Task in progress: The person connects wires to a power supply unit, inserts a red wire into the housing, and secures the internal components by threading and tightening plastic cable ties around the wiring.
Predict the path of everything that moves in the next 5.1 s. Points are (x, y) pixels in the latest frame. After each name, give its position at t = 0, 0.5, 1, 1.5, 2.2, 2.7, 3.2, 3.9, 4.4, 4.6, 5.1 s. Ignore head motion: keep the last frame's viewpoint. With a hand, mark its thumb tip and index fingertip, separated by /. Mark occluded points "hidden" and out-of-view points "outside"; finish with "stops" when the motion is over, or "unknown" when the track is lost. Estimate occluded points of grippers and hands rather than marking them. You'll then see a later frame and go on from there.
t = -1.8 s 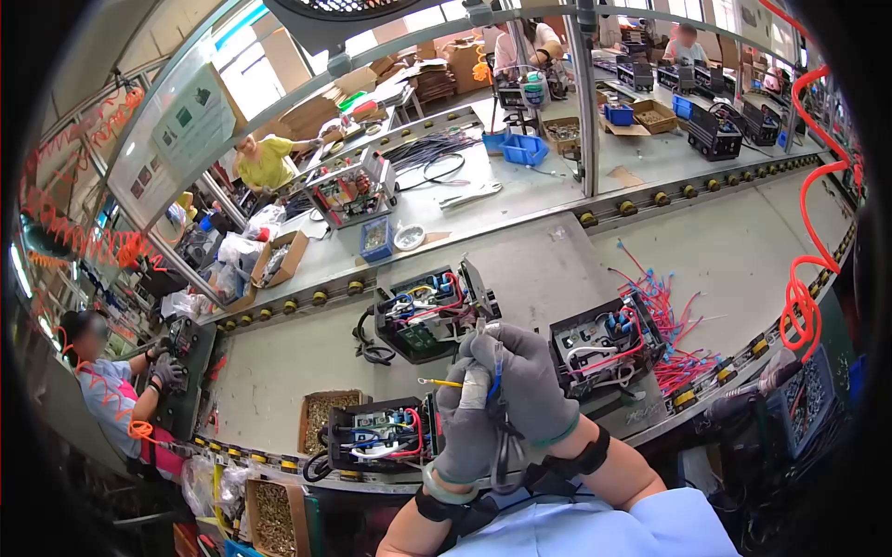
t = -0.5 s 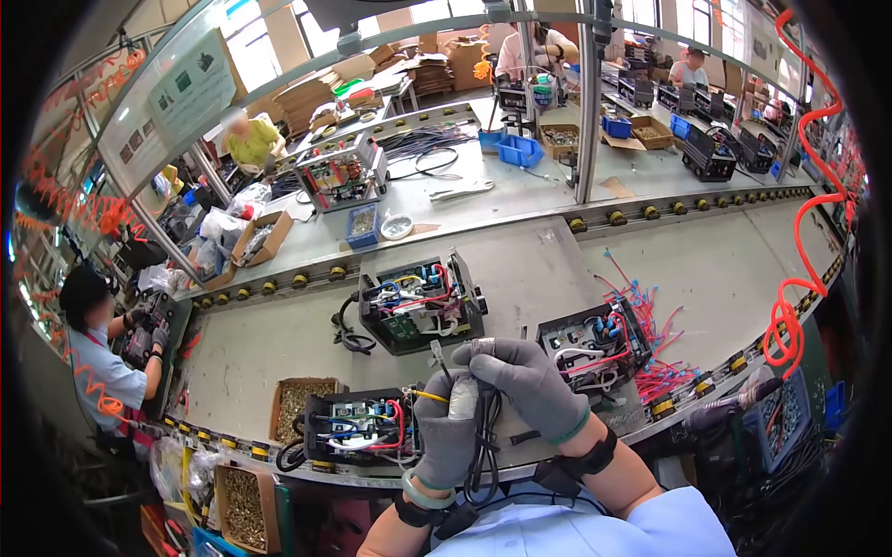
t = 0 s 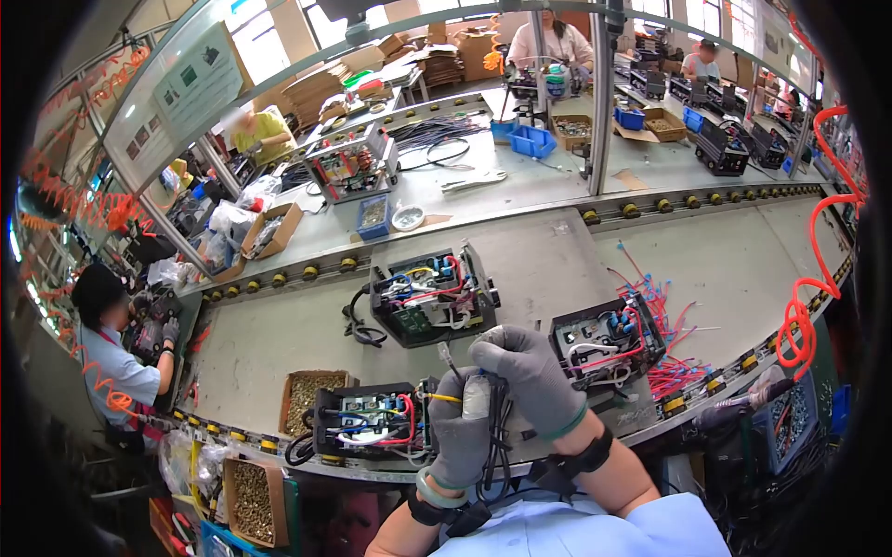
black power cord with plug: (496, 421) (489, 414) (467, 390) (486, 402) (439, 419) (443, 384) (456, 379) stops
left hand: (477, 374)/(486, 377) (470, 368)/(482, 372) (474, 369)/(481, 360) (530, 409)/(542, 396) (529, 367)/(539, 330) (529, 409)/(548, 385) (529, 424)/(535, 410) (533, 410)/(534, 395) (530, 395)/(522, 388) (532, 400)/(525, 392) (539, 425)/(533, 404)
right hand: (479, 347)/(472, 351) (474, 339)/(465, 358) (474, 349)/(467, 364) (509, 308)/(501, 320) (550, 347)/(548, 332) (544, 402)/(532, 384) (540, 412)/(536, 399) (545, 398)/(537, 384) (544, 386)/(545, 370) (541, 394)/(541, 376) (516, 430)/(504, 410)

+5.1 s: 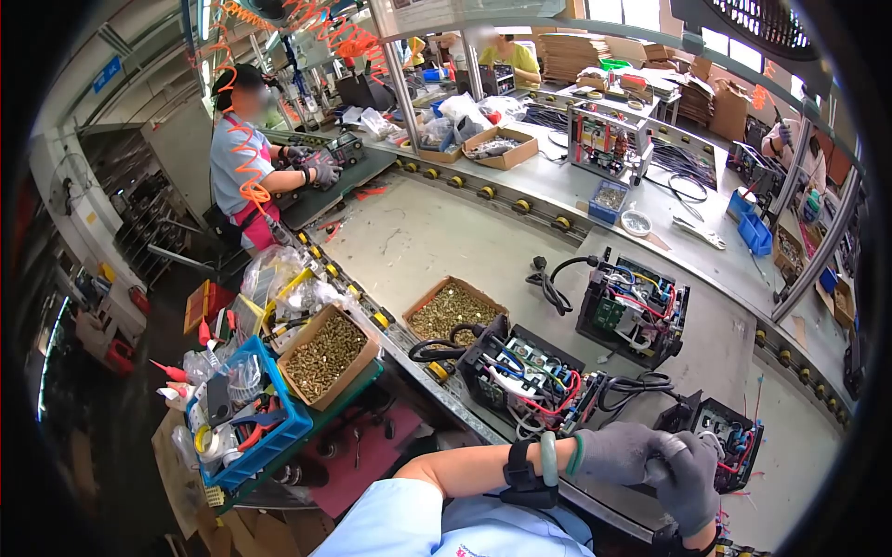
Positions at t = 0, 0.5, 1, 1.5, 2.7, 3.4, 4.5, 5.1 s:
black power cord with plug: (631, 390) (632, 388) (648, 384) (661, 389) (670, 386) (665, 386) (680, 383) (681, 385)
left hand: (655, 474)/(659, 455) (659, 454)/(664, 440) (657, 453)/(665, 442) (649, 448)/(654, 446) (678, 432)/(677, 440) (665, 410)/(667, 407) (659, 406)/(666, 405) (660, 428)/(666, 424)
right hand: (647, 466)/(658, 444) (675, 447)/(684, 433) (676, 454)/(680, 448) (668, 457)/(683, 430) (680, 440)/(686, 427) (680, 446)/(693, 430) (683, 461)/(693, 443) (684, 461)/(695, 444)

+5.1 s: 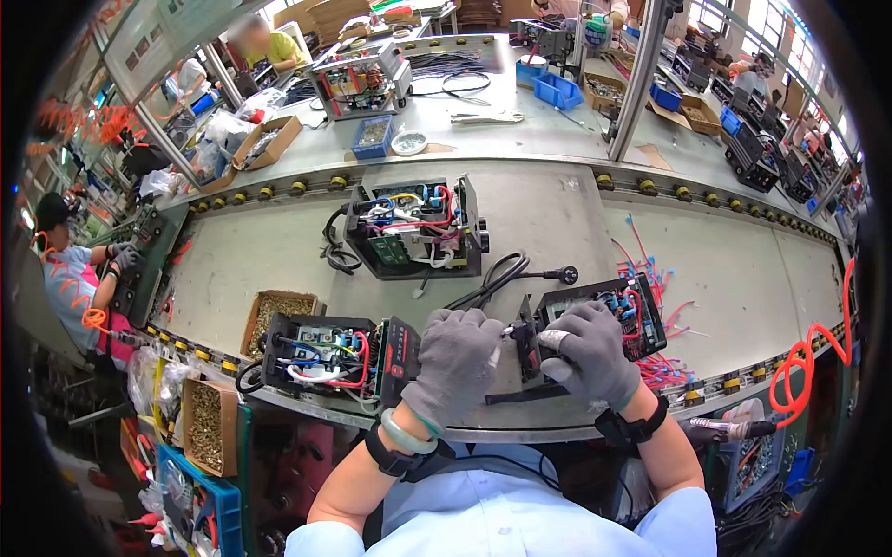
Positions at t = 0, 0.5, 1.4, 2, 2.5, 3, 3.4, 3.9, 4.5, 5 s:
black power cord with plug: (491, 285) (472, 299) (488, 289) (494, 289) (491, 293) (492, 290) (487, 293) (486, 290) (498, 305) (508, 292)
open black power supply unit: (594, 327) (574, 335) (576, 333) (591, 332) (587, 332) (588, 333) (589, 332) (594, 330) (586, 327) (586, 327)
left hand: (493, 342)/(497, 334) (500, 323)/(499, 312) (465, 316)/(464, 309) (461, 310)/(462, 299) (485, 340)/(494, 325) (494, 335)/(505, 324) (493, 331)/(499, 323) (526, 299)/(520, 305) (486, 339)/(492, 329) (500, 307)/(512, 301)
right hand: (537, 369)/(548, 340) (558, 317)/(552, 306) (541, 328)/(531, 303) (540, 329)/(532, 304) (541, 327)/(533, 306) (543, 325)/(536, 303) (541, 329)/(534, 309) (541, 331)/(533, 303) (570, 309)/(567, 305) (595, 302)/(591, 298)

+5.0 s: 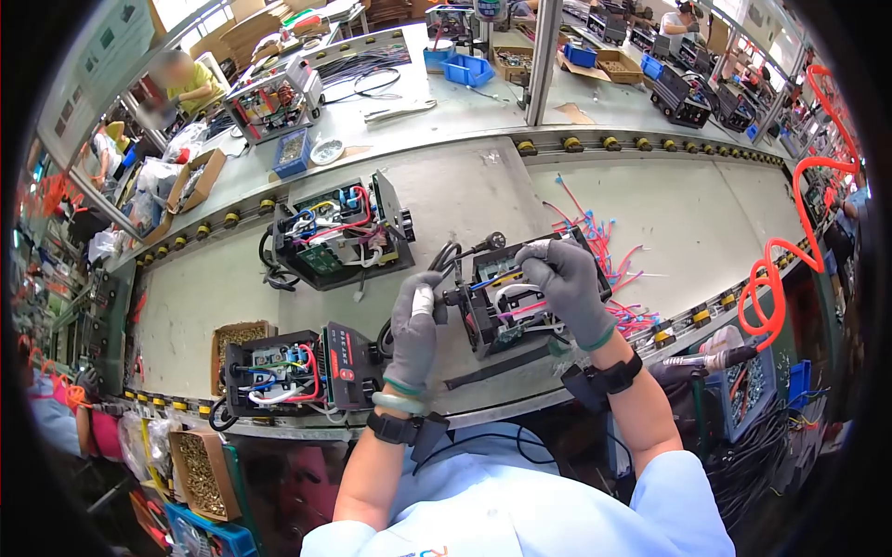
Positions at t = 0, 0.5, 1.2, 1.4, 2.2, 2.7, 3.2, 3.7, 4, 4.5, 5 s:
black power cord with plug: (435, 274) (415, 271) (399, 296) (390, 301) (381, 310) (369, 315) (439, 274) (462, 261) (391, 305) (392, 295) (380, 312)
left hand: (431, 291)/(443, 282) (425, 276)/(428, 272) (453, 284)/(452, 254) (450, 292)/(452, 256) (454, 297)/(448, 275) (453, 297)/(442, 283) (452, 292)/(450, 291) (465, 284)/(456, 265) (514, 276)/(505, 267) (500, 269)/(500, 264) (503, 258)/(498, 259)
right hand: (525, 265)/(520, 262) (532, 262)/(528, 261) (578, 230)/(570, 225) (570, 232)/(563, 227) (564, 235)/(554, 233) (564, 234)/(556, 232) (559, 234)/(550, 235) (546, 237)/(540, 225) (543, 229)/(538, 218) (549, 237)/(551, 213) (536, 212)/(539, 191)

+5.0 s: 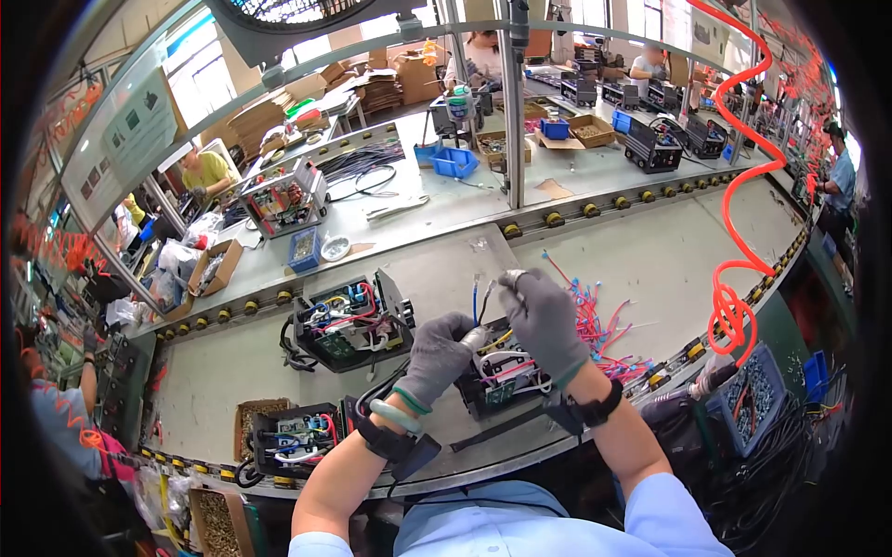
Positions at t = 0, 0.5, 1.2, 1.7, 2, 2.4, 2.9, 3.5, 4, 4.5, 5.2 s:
left hand: (483, 334)/(480, 335) (431, 335)/(426, 319) (474, 401)/(456, 404) (471, 391)/(459, 396) (463, 400)/(461, 387) (468, 392)/(463, 383) (466, 392)/(462, 379) (466, 393)/(461, 380) (472, 389)/(451, 383) (483, 375)/(471, 368) (474, 395)/(452, 381)
right hand: (503, 293)/(504, 276) (460, 344)/(451, 352) (494, 346)/(492, 344) (497, 373)/(503, 368) (493, 375)/(494, 372) (492, 374)/(493, 370) (496, 374)/(492, 368) (495, 378)/(497, 372) (481, 358)/(471, 348) (479, 382)/(480, 371) (498, 366)/(497, 362)

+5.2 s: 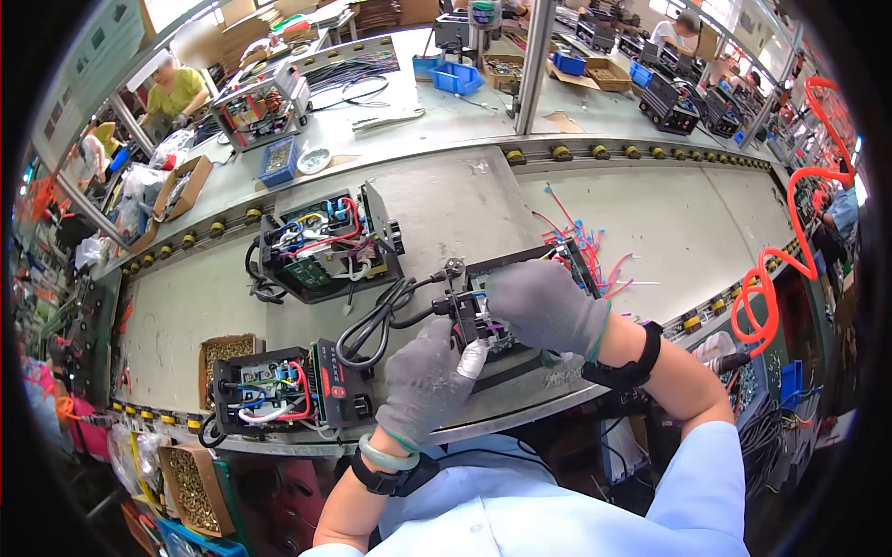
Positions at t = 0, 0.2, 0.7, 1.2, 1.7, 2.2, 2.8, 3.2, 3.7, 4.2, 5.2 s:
red wire with blue terminals: hidden hidden hidden hidden hidden hidden (645, 229) (539, 323) (547, 404) (540, 389) (539, 431)
red wire with blue terminals: hidden hidden hidden hidden hidden hidden (650, 230) (548, 328) (551, 405) (546, 386) (586, 375)
left hand: (479, 346)/(452, 327) (481, 345)/(452, 339) (476, 343)/(449, 333) (470, 344)/(454, 331) (459, 411)/(452, 386) (454, 401)/(449, 390) (456, 404)/(454, 395) (467, 365)/(473, 334) (544, 390)/(555, 373) (526, 373)/(535, 358) (497, 410)/(507, 403)
right hand: (509, 313)/(509, 309) (512, 312)/(517, 309) (510, 312)/(514, 309) (499, 318)/(502, 313) (586, 286)/(598, 280) (587, 293)/(590, 288) (649, 264)/(634, 268) (557, 366)/(534, 379) (535, 419)/(525, 440) (526, 401)/(510, 404) (574, 382)/(540, 403)

